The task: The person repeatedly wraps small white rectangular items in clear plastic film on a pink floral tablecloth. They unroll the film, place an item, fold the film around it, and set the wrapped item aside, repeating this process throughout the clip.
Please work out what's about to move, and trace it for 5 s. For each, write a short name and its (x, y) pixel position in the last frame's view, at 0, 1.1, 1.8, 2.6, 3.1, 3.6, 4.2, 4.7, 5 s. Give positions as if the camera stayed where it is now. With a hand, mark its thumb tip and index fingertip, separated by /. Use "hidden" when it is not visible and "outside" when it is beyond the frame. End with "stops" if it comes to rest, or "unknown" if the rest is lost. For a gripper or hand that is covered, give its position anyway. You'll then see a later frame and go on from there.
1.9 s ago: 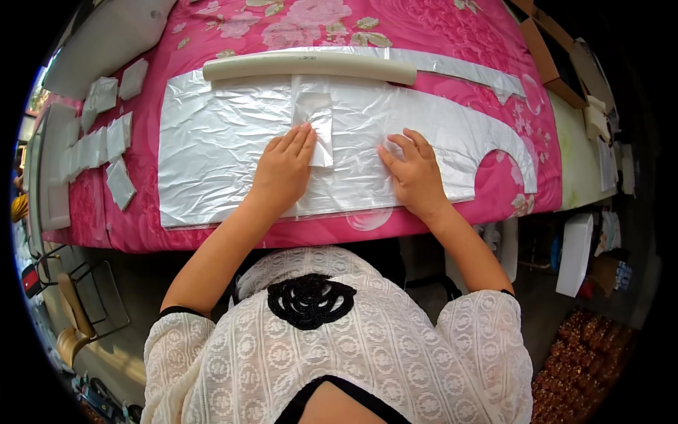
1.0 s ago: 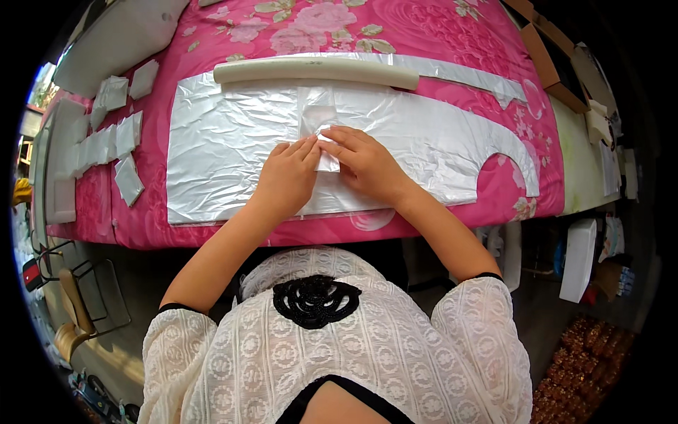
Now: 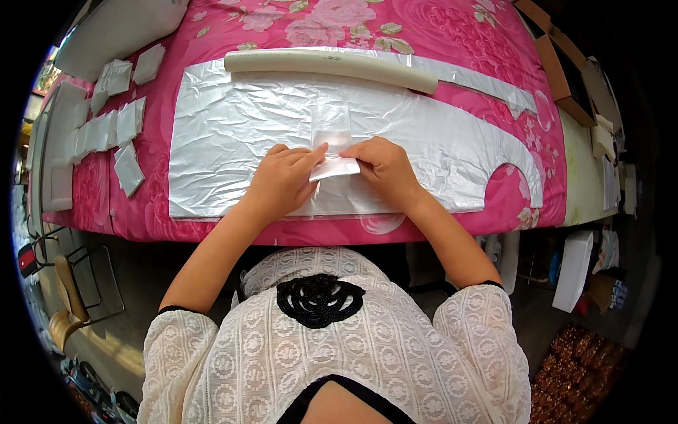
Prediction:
white plastic tube: (333, 64) (333, 64) (333, 64) (341, 131) (388, 141) (396, 144) (402, 148) stops
thin translucent plastic apron: (334, 159) (330, 133) (164, 201) (126, 169) stops
thin translucent plastic apron: hidden hidden hidden (367, 126) (349, 136) (347, 140) (425, 153) (388, 171) (400, 168)
left hand: (314, 177)/(324, 154) (335, 168)/(316, 120) (159, 200)/(153, 181) (355, 176)/(347, 123) (410, 203)/(418, 166) (402, 207)/(408, 160) (421, 191)/(419, 170) (377, 188)/(376, 181) (355, 193)/(354, 191)
right hand: (352, 164)/(346, 154) (343, 128)/(350, 100) (243, 211)/(237, 194) (367, 187)/(372, 145) (520, 161)/(521, 158) (504, 154)/(510, 144) (435, 193)/(444, 188) (388, 195)/(392, 177) (461, 168)/(455, 166)

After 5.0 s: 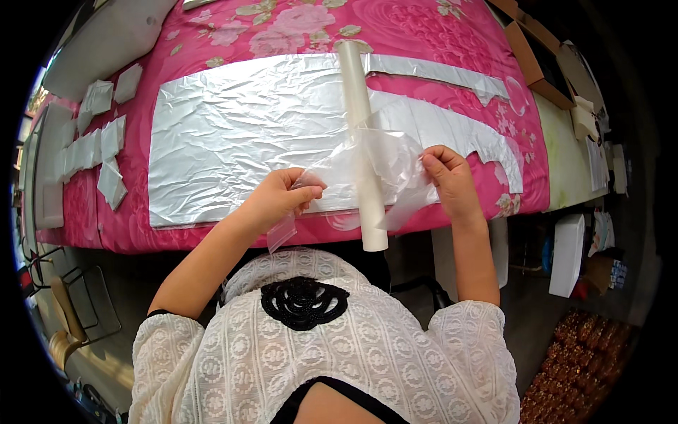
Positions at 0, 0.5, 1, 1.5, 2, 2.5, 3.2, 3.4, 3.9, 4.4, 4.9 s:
white plastic tube: (362, 144) (362, 144) (363, 151) (357, 153) (356, 155) (356, 155) (362, 148) (325, 154) (187, 170) (172, 171) (246, 153)
thin translucent plastic apron: (366, 164) (345, 159) (293, 141) (293, 141) (295, 132) (284, 126) (263, 139) (273, 138) (191, 157) (178, 142) (252, 141)
left hand: (320, 192)/(321, 190) (237, 182)/(245, 191) (167, 136)/(168, 118) (339, 157)/(338, 120) (339, 158)/(338, 121) (341, 156)/(341, 118) (316, 117)/(304, 80) (241, 113)/(228, 84) (166, 244)/(153, 223) (168, 272)/(182, 235) (233, 219)/(249, 211)
right hand: (425, 157)/(419, 157) (502, 169)/(499, 166) (363, 244)/(379, 244) (368, 209)/(379, 213) (403, 54)/(386, 56) (270, 43)/(269, 49) (380, 176)/(371, 142) (304, 189)/(289, 156) (183, 185)/(172, 162) (143, 138)/(159, 119) (219, 155)/(233, 138)

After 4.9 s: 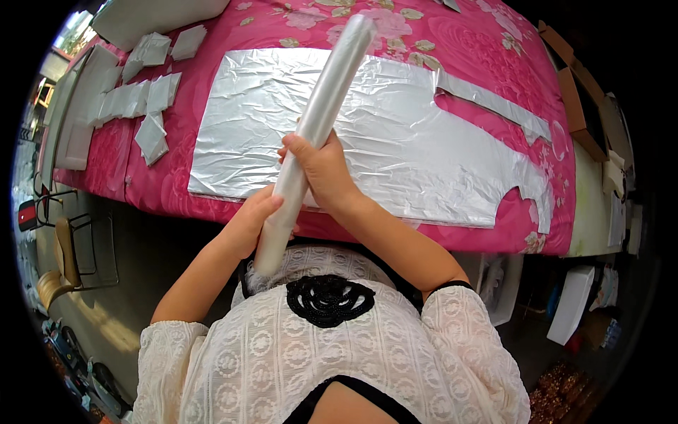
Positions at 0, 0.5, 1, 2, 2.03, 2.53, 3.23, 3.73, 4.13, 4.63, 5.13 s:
white plastic tube: (308, 140) (291, 200) (289, 213) (345, 155) (345, 155) (444, 115) (360, 75) (363, 69) stops
thin translucent plastic apron: (314, 129) (315, 173) (365, 133) (361, 120) (361, 120) (349, 135) (348, 148) (348, 165) (348, 170) (352, 125) (351, 123)
left hand: (287, 202)/(299, 198) (271, 251)/(280, 249) (259, 267)/(274, 261) (336, 241)/(347, 185) (337, 242)/(347, 186) (346, 246)/(356, 189) (331, 237)/(358, 212) (319, 237)/(339, 222) (325, 184)/(339, 157) (354, 180)/(349, 136) (339, 158)/(351, 128)
right hand: (287, 135)/(300, 122) (381, 87)/(377, 92) (418, 82)/(417, 88) (390, 64)/(391, 66) (388, 66)/(390, 67) (439, 129)/(446, 103) (364, 86)/(355, 63) (366, 204)/(342, 186) (365, 177)/(357, 169) (360, 142)/(366, 152) (370, 144)/(355, 121)

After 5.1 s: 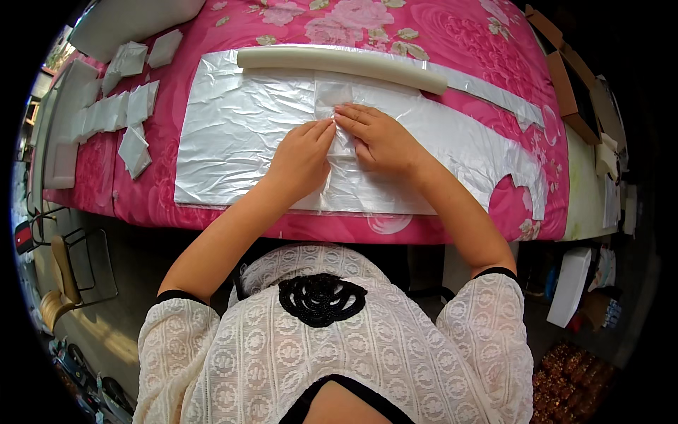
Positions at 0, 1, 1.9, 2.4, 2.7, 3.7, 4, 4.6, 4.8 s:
white plastic tube: (345, 63) (345, 63) (345, 63) (345, 63) (358, 63) (404, 149) stops
thin translucent plastic apron: (335, 119) (326, 141) (187, 142) (136, 148) stops
thin translucent plastic apron: hidden hidden (328, 140) (328, 140) (328, 140) (395, 145) (402, 163) (325, 147) (349, 152)
left hand: (325, 156)/(334, 124) (325, 149)/(303, 102) (258, 236)/(266, 238) (128, 138)/(116, 127) (214, 133)/(208, 101) (420, 211)/(430, 174) (382, 179)/(382, 178) (235, 146)/(235, 153) (334, 196)/(327, 187)
right hand: (356, 139)/(339, 117) (342, 141)/(349, 151) (236, 226)/(230, 197) (286, 155)/(276, 134) (403, 94)/(404, 66) (517, 170)/(524, 173) (381, 240)/(382, 204) (390, 227)/(419, 192) (332, 224)/(349, 194)

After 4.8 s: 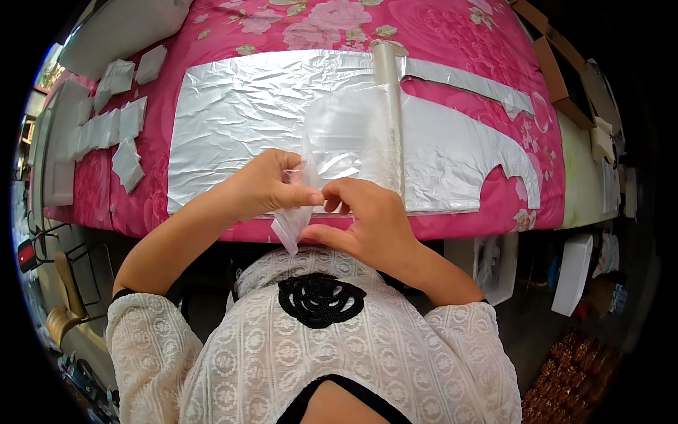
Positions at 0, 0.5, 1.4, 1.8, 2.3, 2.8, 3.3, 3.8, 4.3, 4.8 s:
white plastic tube: (391, 146) (391, 146) (385, 148) (389, 147) (389, 147) (372, 148) (222, 151) (186, 153) (230, 123) (251, 159)
thin translucent plastic apron: (334, 154) (349, 153) (322, 142) (326, 139) (302, 126) (300, 131) (238, 145) (205, 140) (250, 105) (262, 140)
left hand: (313, 198)/(309, 190) (229, 151)/(220, 161) (366, 168)/(370, 130) (368, 170)/(371, 131) (327, 188)/(334, 152) (208, 208)/(209, 186) (176, 237)/(171, 216) (205, 236)/(171, 211) (245, 251)/(235, 213) (256, 219)/(251, 207)
right hand: (314, 226)/(330, 196) (483, 171)/(480, 177) (386, 87)/(383, 106) (499, 47)/(483, 36) (190, 169)/(191, 135) (356, 181)/(348, 146) (226, 163)/(212, 147) (170, 154)/(176, 106) (206, 86)/(226, 71) (232, 126)/(248, 114)

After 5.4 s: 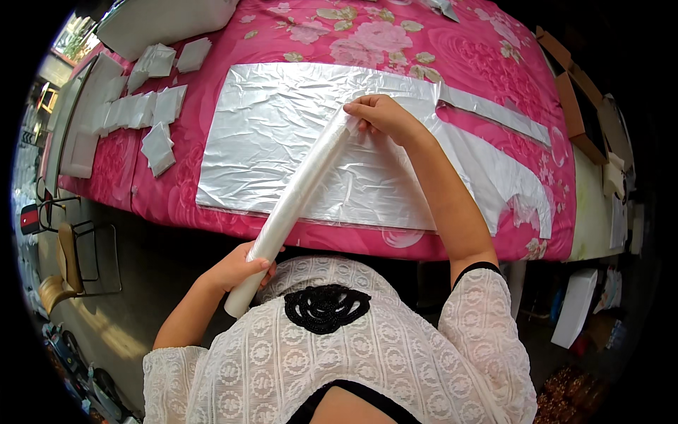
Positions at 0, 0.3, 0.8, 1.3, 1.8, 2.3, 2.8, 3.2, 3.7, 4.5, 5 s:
white plastic tube: (286, 210) (296, 216) (329, 204) (351, 164) (453, 122) (354, 110) (366, 87) stops
thin translucent plastic apron: (304, 178) (344, 146) (370, 150) (363, 138) (358, 150) (352, 168) (353, 175) (361, 186) (360, 135) (356, 159) (360, 152)
left hand: (271, 263)/(282, 251) (274, 272)/(278, 257) (260, 231)/(274, 197) (343, 260)/(356, 206) (343, 256)/(360, 214) (343, 250)/(366, 225) (325, 255)/(340, 242) (340, 198)/(350, 164) (354, 187)/(357, 148) (342, 180)/(343, 153) (350, 169)/(347, 120)
right hand: (345, 107)/(347, 115) (394, 89)/(396, 97) (407, 87)/(407, 91) (387, 81)/(390, 77) (449, 144)/(454, 118) (368, 119)/(356, 95) (372, 208)/(350, 192) (370, 180)/(367, 171) (375, 152)/(380, 136) (370, 165)/(369, 170) (364, 151)/(375, 165)

